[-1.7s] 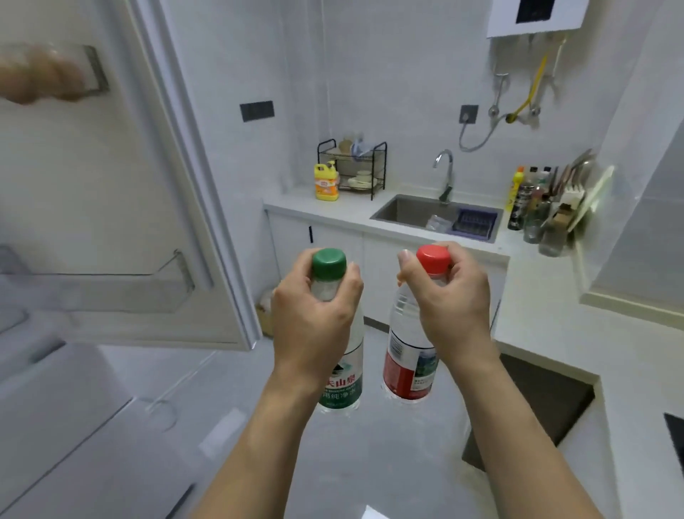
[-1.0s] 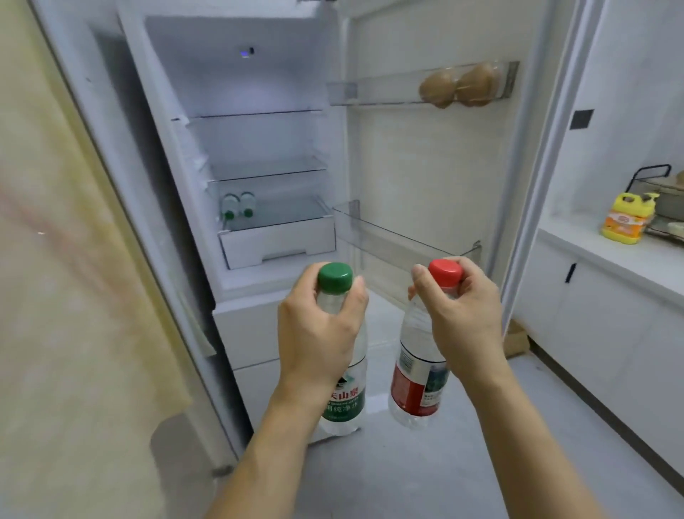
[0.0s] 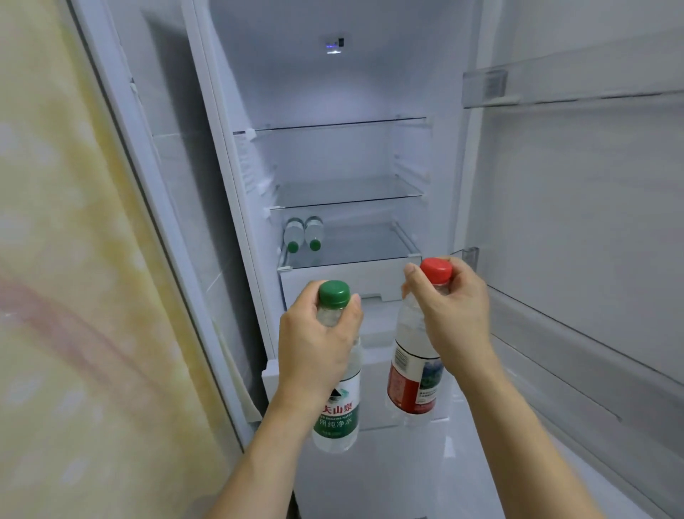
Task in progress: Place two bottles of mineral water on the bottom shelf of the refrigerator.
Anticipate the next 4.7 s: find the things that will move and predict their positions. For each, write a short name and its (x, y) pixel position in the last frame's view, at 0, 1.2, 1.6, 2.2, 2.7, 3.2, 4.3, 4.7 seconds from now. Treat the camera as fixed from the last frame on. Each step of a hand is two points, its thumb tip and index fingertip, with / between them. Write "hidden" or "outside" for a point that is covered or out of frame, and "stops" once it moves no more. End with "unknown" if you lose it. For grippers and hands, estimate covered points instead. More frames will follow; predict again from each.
green-capped water bottle: (338, 369) (327, 224) (331, 217) (339, 227) (338, 238) (336, 238) (333, 227) (332, 228)
red-capped water bottle: (419, 345) (371, 232) (365, 227) (367, 229) (364, 233) (358, 237) (351, 230) (351, 231)
left hand: (356, 293)/(350, 303) (329, 193)/(323, 196) (339, 202)/(335, 201) (349, 222)/(346, 220) (352, 253)/(351, 239) (348, 263)/(348, 239) (340, 242)/(332, 221) (339, 247)/(330, 226)
right hand: (407, 262)/(413, 275) (376, 185)/(379, 194) (374, 191)/(377, 194) (378, 205)/(380, 207) (364, 231)/(373, 219) (357, 242)/(368, 228) (350, 229)/(353, 220) (350, 229)/(356, 221)

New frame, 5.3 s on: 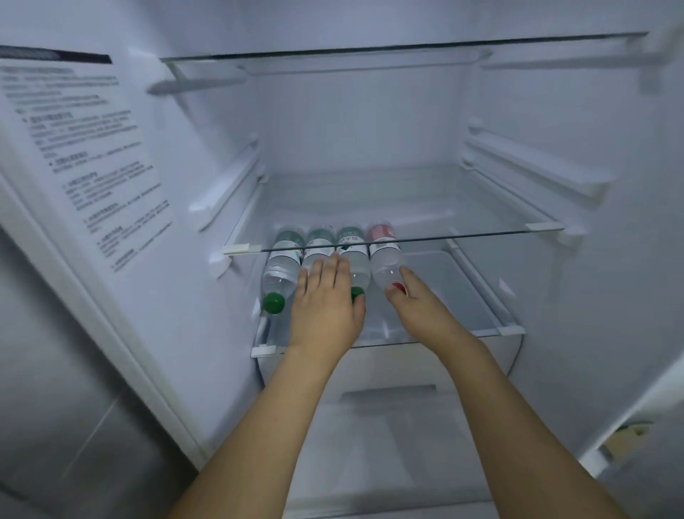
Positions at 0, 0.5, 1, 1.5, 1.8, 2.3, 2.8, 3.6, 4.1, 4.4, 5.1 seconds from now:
left hand: (359, 295)/(341, 257) (317, 291)/(283, 247) (251, 353)/(202, 294) outside unknown
right hand: (392, 286)/(387, 273) (368, 314)/(389, 270) (305, 367)/(319, 296) outside/(132, 421) outside unknown

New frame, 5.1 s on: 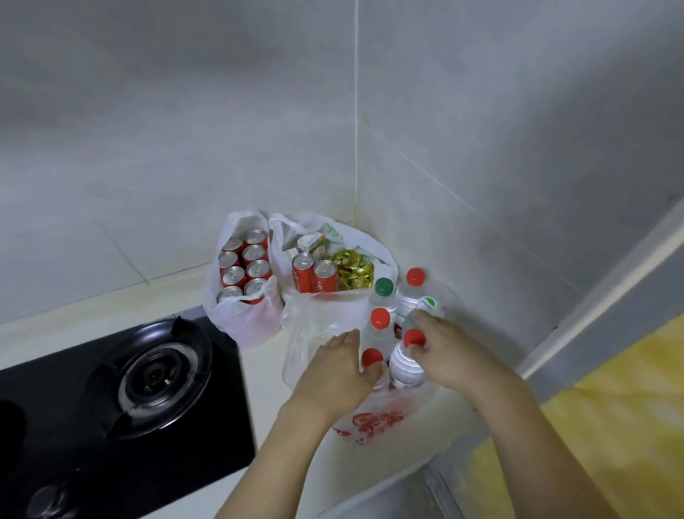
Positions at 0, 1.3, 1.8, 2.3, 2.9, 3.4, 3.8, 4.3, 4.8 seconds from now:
red-capped water bottle: (374, 377) (300, 316) (152, 371) outside hidden hidden hidden hidden hidden
red-capped water bottle: (406, 364) (397, 292) (266, 316) (110, 407) hidden hidden hidden hidden hidden
left hand: (382, 355)/(360, 325) (291, 236)/(286, 257) (130, 238)/(141, 282) outside unknown
right hand: (412, 343)/(414, 333) (391, 212)/(398, 224) (202, 219)/(230, 237) outside/(16, 344) unknown

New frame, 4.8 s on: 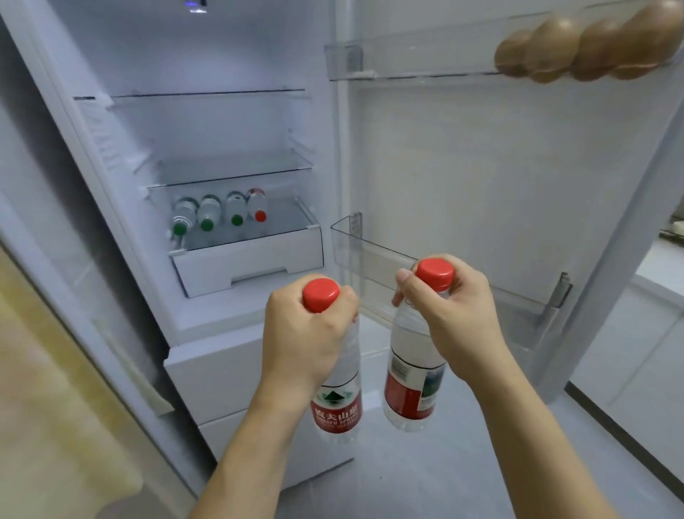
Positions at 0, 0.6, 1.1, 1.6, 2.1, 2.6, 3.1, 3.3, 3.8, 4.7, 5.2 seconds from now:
red-capped water bottle: (335, 366) (251, 268) (217, 216) (247, 186) (265, 184) (268, 193) (272, 198) (271, 197) stops
red-capped water bottle: (417, 351) (306, 250) (267, 207) (277, 184) (292, 184) (291, 189) (292, 193) (292, 194) (287, 193) stops
left hand: (349, 290)/(342, 310) (249, 224)/(255, 239) (216, 180)/(223, 192) (258, 176)/(259, 183) (278, 184)/(278, 188) (279, 205)/(281, 197) (287, 226)/(285, 206) (285, 220)/(280, 202) (281, 219)/(277, 202) (279, 221)/(276, 205) (277, 216)/(274, 208)
right hand: (398, 271)/(405, 286) (292, 202)/(300, 213) (272, 165)/(277, 176) (288, 161)/(290, 164) (300, 174)/(302, 175) (293, 190)/(300, 186) (294, 199)/(301, 193) (294, 202)/(301, 195) (291, 201)/(295, 193) (289, 199)/(294, 191) (287, 206)/(290, 201)

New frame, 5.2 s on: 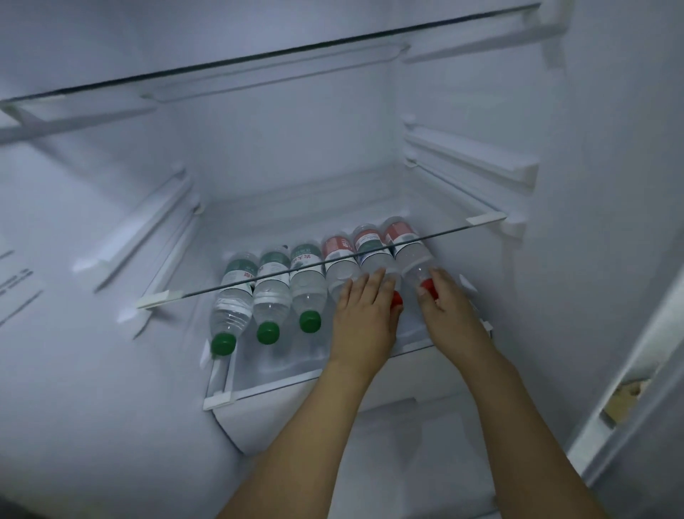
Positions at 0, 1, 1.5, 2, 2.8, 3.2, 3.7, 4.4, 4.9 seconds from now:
red-capped water bottle: (376, 262) (373, 279) (373, 279) (373, 279) hidden hidden hidden hidden hidden
red-capped water bottle: (411, 255) (409, 274) (409, 274) hidden hidden hidden hidden hidden hidden
left hand: (397, 306)/(388, 284) (293, 344)/(254, 289) (162, 464)/(100, 379) outside unknown
right hand: (419, 288)/(420, 271) (349, 369)/(356, 292) (260, 434)/(266, 331) outside/(18, 470) unknown

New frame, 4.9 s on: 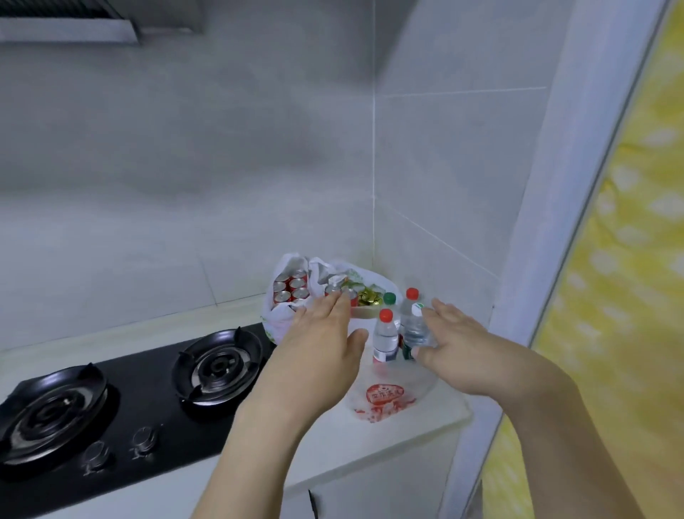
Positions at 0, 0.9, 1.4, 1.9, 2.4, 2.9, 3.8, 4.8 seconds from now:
red-capped water bottle: (385, 337) (384, 331) (386, 342) (381, 334) (323, 243) (256, 258) (109, 379) hidden
white-capped water bottle with dark green label: (415, 332) (411, 330) (413, 335) (410, 327) (366, 252) (311, 248) (176, 319) hidden
left hand: (363, 320)/(351, 284) (390, 303)/(382, 290) (394, 325)/(388, 322) (387, 307)/(372, 310) (318, 200)/(313, 208) (245, 195)/(244, 210) (59, 283)/(62, 312) unknown
right hand: (413, 337)/(418, 294) (414, 304)/(419, 286) (409, 313)/(414, 312) (405, 311)/(407, 302) (359, 210)/(363, 213) (293, 196)/(303, 204) (115, 263)/(135, 270) unknown

